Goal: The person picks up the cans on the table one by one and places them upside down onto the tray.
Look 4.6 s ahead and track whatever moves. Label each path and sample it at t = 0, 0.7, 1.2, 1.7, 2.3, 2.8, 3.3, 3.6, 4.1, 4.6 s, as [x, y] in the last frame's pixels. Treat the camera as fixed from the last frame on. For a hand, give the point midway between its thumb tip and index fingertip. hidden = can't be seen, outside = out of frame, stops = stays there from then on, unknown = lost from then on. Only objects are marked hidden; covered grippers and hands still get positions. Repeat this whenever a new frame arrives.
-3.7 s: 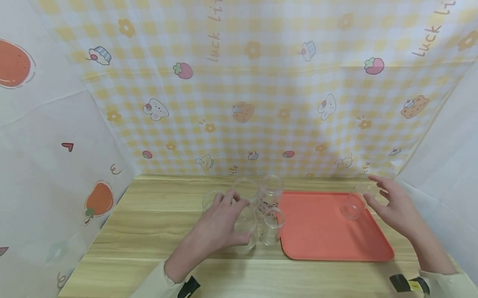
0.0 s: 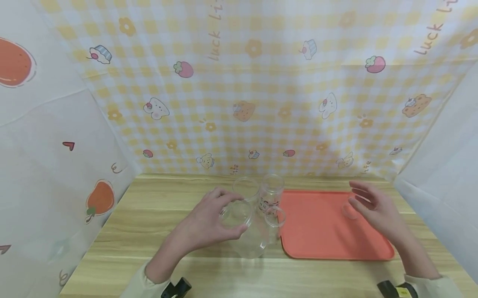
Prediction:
wide clear plastic jar: [244, 228] [248, 225] [253, 222] [257, 219] [258, 217] [262, 212] [266, 208] [269, 206] [272, 206] [275, 205]
left hand: [242, 216] [241, 212] [241, 207] [243, 203] [242, 201] [242, 197] [244, 193] [246, 191] [249, 191] [251, 191]
right hand: [348, 194] [340, 196] [339, 197] [339, 195] [336, 194] [334, 193] [330, 190] [331, 187] [329, 186] [327, 186]

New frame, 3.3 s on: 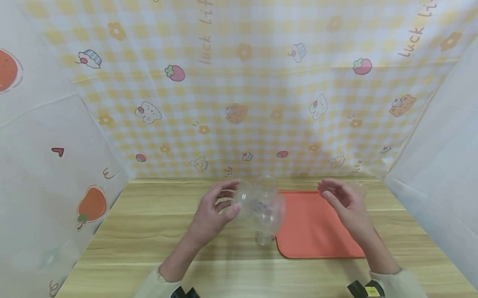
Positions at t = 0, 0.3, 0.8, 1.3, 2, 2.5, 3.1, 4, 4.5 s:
wide clear plastic jar: [259, 209] [262, 207] [265, 206] [268, 205] [272, 206] [273, 205] [272, 205] [277, 203] [282, 202]
left hand: [237, 195] [239, 193] [242, 193] [244, 192] [247, 192] [248, 193] [249, 193] [254, 192] [257, 192]
right hand: [322, 190] [323, 186] [320, 185] [318, 185] [317, 186] [316, 187] [316, 186] [313, 188] [312, 188]

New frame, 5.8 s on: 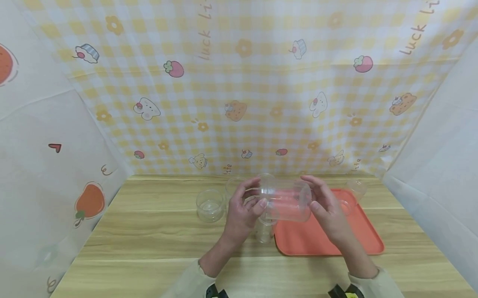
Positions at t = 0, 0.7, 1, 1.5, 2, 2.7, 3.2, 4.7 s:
wide clear plastic jar: [286, 201] [288, 200] [292, 199] [304, 197] [312, 198] [317, 198] [320, 200] [326, 201]
left hand: [261, 191] [263, 189] [263, 191] [269, 204] [273, 212] stops
right hand: [303, 188] [299, 190] [304, 189] [319, 187] [325, 188] [331, 191] [335, 192] [341, 193]

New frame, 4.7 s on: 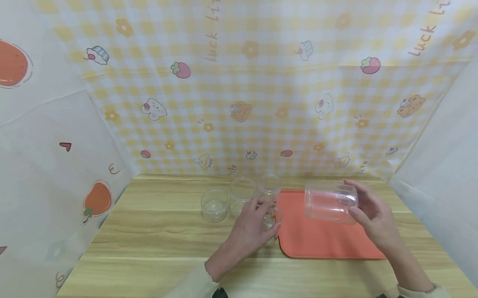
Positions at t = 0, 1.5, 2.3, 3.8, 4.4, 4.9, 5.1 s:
wide clear plastic jar: [331, 203] [336, 201] [346, 208] [364, 224] [369, 226] stops
right hand: [347, 195] [351, 196] [358, 202] [363, 212] [364, 216] stops

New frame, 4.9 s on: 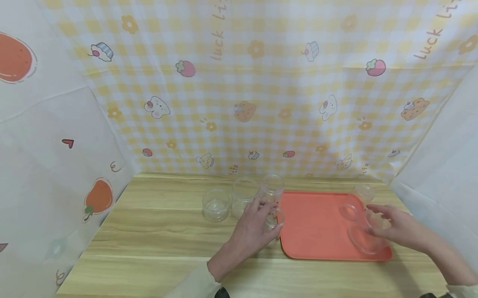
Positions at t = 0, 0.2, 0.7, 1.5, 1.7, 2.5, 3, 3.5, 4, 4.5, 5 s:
narrow clear plastic can: [273, 225] [273, 225] [273, 225] [273, 225] [273, 225] [273, 225] [272, 225] [275, 224] [278, 222] [282, 219] [285, 215]
left hand: [278, 216] [278, 217] [278, 217] [278, 216] [278, 215] [278, 216] [278, 213] [281, 211] [282, 209] [284, 207] [283, 204]
right hand: [365, 220] [364, 221] [365, 221] [371, 213] [372, 211] [372, 209] [367, 209] stops

